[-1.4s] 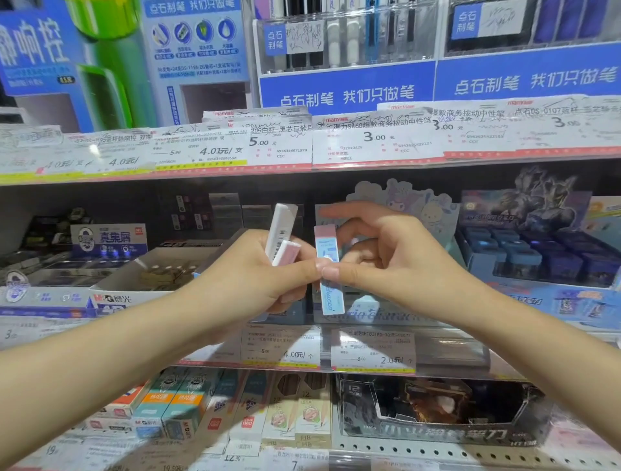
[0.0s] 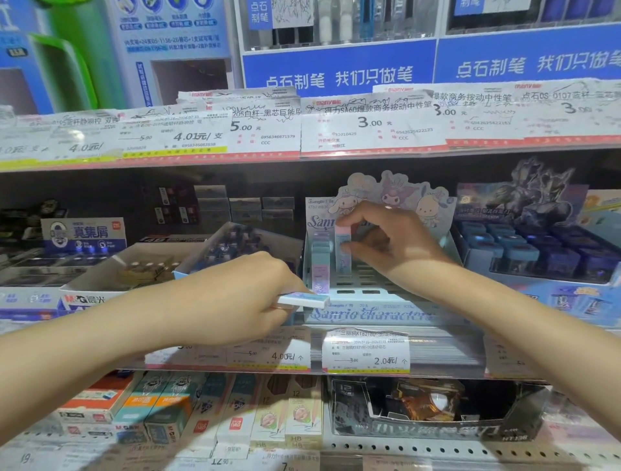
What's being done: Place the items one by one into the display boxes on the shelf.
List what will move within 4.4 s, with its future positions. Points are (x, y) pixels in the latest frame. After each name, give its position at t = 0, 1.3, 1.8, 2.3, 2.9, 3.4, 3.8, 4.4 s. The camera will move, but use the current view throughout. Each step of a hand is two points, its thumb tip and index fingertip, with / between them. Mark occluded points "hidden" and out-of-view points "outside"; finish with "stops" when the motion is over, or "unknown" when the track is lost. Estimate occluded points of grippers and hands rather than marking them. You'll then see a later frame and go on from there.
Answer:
pink eraser with purple tip: hidden (289, 290) (318, 222) (329, 263) (352, 236) (344, 246) (344, 247) (345, 260)
blue eraser with pink tip: (302, 300) (286, 247) (244, 227) (265, 214) (293, 321) (294, 326) (295, 329) (297, 320)
left hand: (285, 300)/(269, 310) (310, 241)/(317, 264) (263, 230)/(290, 234) (311, 248)/(311, 263) (273, 315)/(310, 296) unknown
right hand: (342, 245)/(333, 231) (294, 261)/(298, 245) (348, 219)/(353, 214) (321, 269)/(307, 224) (343, 230)/(347, 206) (338, 240)/(337, 215) (338, 241)/(335, 219) (369, 235)/(332, 222)

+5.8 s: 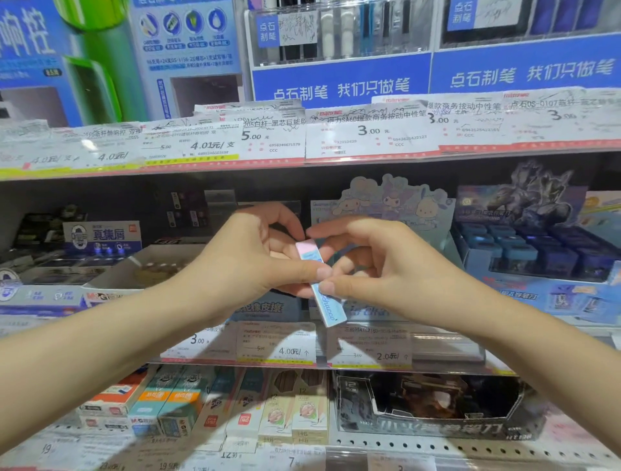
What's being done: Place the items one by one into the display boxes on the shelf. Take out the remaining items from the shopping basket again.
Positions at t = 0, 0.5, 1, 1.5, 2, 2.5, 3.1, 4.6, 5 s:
blue eraser with pink tip: (320, 282) (358, 232) (348, 254) (350, 262) stops
left hand: (330, 280)/(309, 247) (301, 300)/(317, 288) (285, 327)/(309, 308) (275, 325)/(312, 302) (306, 310)/(317, 297) outside outside outside outside
right hand: (316, 284)/(304, 233) (352, 235)/(352, 194) (344, 260)/(345, 228) (373, 250)/(346, 251) (391, 254)/(378, 244) outside outside outside outside

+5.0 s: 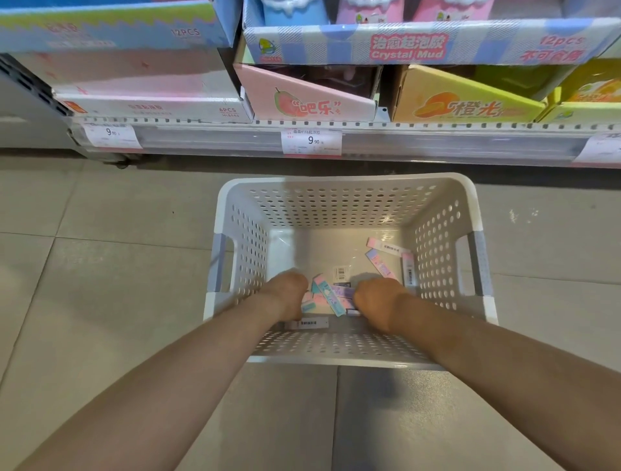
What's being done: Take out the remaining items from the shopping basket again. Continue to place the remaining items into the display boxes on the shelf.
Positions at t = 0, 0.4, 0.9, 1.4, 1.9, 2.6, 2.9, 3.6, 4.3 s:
bunch of pastel erasers: (308, 303) (310, 291) (308, 288) (312, 301) (307, 273) (208, 65) hidden hidden hidden
left hand: (300, 309)/(298, 299) (305, 291)/(301, 286) (301, 323)/(297, 296) (299, 314)/(295, 301) (303, 293)/(299, 288) (310, 133)/(247, 135) unknown
right hand: (367, 305)/(349, 286) (355, 294)/(355, 282) (328, 304)/(327, 281) (335, 293)/(334, 290) (331, 297)/(325, 282) (397, 143)/(436, 153) unknown

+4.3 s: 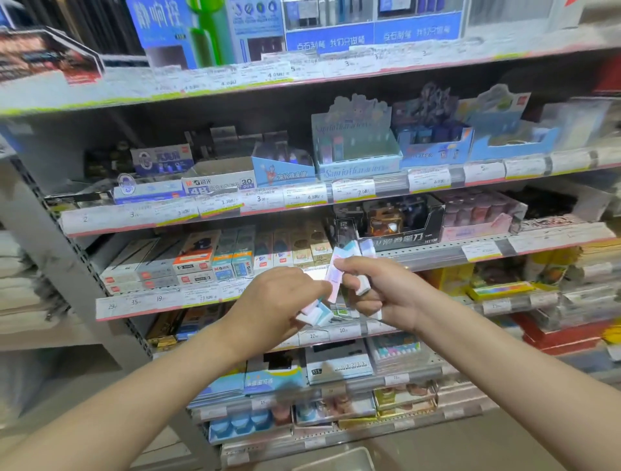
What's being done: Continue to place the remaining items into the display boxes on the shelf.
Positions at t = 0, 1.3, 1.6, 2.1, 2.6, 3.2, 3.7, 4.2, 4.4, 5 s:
bunch of pastel erasers: (313, 312) (335, 167) (327, 172) (326, 178) (326, 179) (328, 178) (328, 178) (326, 146) (329, 120) (331, 117)
pink and purple eraser: (335, 275) (381, 126) (368, 127) (348, 132) (344, 138) (345, 136) (345, 135) (351, 128) stops
purple eraser with teal tip: (351, 253) (388, 102) (370, 109) (352, 115) (347, 127) (356, 132) (356, 135) (366, 124) (363, 125) (357, 133)
pink eraser with purple tip: hidden hidden hidden hidden hidden hidden hidden (374, 112) (372, 114) (367, 126)
left hand: (305, 298)/(326, 286) (332, 174)/(336, 169) (318, 175)/(326, 161) (322, 178)/(323, 174) (318, 179)/(323, 175) (322, 178)/(325, 173) (323, 174)/(328, 171) (334, 146)/(332, 152) (358, 125)/(345, 137) (366, 123)/(351, 137)
right hand: (333, 263)/(344, 272) (373, 119)/(377, 136) (359, 122)/(373, 137) (340, 128)/(353, 140) (338, 140)/(349, 150) (346, 142)/(347, 137) (350, 148)/(366, 155) (351, 126)/(355, 142) (350, 118)/(355, 141) (344, 150)/(352, 146)

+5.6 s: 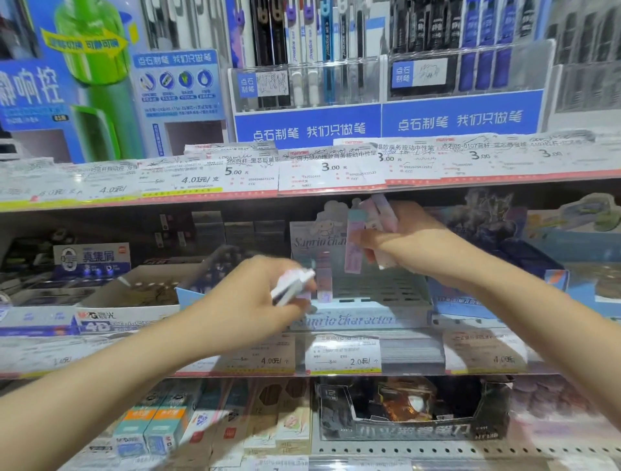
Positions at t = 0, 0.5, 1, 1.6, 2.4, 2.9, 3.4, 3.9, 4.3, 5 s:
bunch of pastel erasers: (293, 286) (297, 326) (292, 321) (290, 318) (287, 318) (289, 257) (297, 252) (307, 298) (305, 324) (300, 320)
purple eraser with teal tip: (354, 240) (342, 257) (344, 258) (342, 263) (343, 264) (340, 265) hidden hidden hidden hidden
blue eraser with pink tip: (375, 225) (360, 243) (360, 245) (355, 254) (357, 248) (360, 241) (329, 250) (346, 249) (350, 254) (344, 267)
blue eraser with pink tip: hidden hidden hidden hidden hidden (381, 262) (372, 226) (373, 214) (370, 227) (360, 246)
pink eraser with purple tip: (385, 213) (357, 232) (355, 236) (349, 246) (351, 238) (374, 223) (373, 214) (374, 206) (368, 220) (358, 239)
left hand: (318, 296)/(315, 298) (296, 324)/(316, 310) (293, 320)/(327, 288) (289, 325)/(321, 301) (293, 336)/(327, 301) (328, 272)/(324, 290) (335, 269)/(317, 281) (309, 302)/(301, 305) (300, 318)/(326, 295) (295, 325)/(298, 320)
right hand: (348, 232)/(370, 252) (343, 249)/(357, 255) (341, 248)/(342, 251) (342, 258)/(361, 266) (340, 246)/(359, 259) (333, 218)/(329, 244) (320, 239)/(335, 253) (346, 218)/(347, 230) (347, 234)/(349, 229) (341, 248)/(348, 257)

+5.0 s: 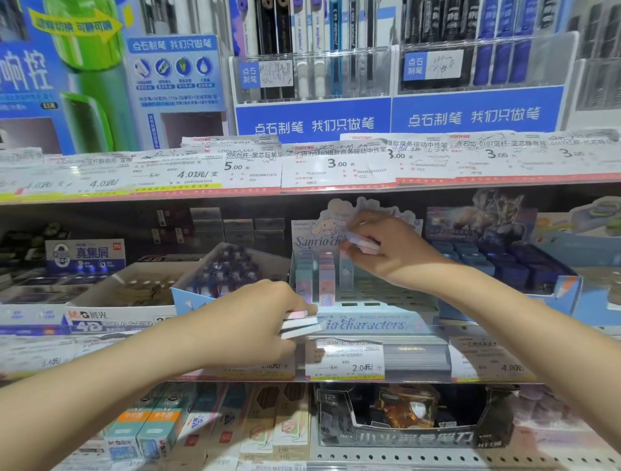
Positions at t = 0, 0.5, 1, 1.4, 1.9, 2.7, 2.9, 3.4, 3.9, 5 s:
bunch of pastel erasers: (301, 323) (304, 306) (316, 263) (301, 261) (304, 294) (307, 324) (307, 324) (302, 326) (313, 267) (305, 326)
blue eraser with pink tip: (364, 247) (391, 263) (355, 258) (333, 250) (356, 244) (347, 267) (349, 272) (348, 276) hidden hidden
pink eraser with purple tip: (362, 240) (403, 260) (367, 259) (371, 231) (378, 213) (363, 239) (366, 245) (380, 251) (358, 264) (350, 265)
left hand: (296, 329)/(298, 323) (314, 319)/(294, 324) (365, 275)/(349, 294) (344, 276)/(325, 301) (326, 303)/(326, 299) (310, 335)/(332, 320) (308, 332)/(314, 328) (305, 333)/(340, 298) (367, 282)/(351, 290) (313, 334)/(341, 300)
right hand: (344, 248)/(351, 258) (360, 242)/(350, 244) (346, 220)/(335, 226) (350, 207)/(323, 215) (351, 220)/(345, 200) (344, 248)/(340, 242) (348, 253)/(341, 254) (353, 226)/(342, 236) (347, 236)/(336, 247) (351, 258)/(347, 238)

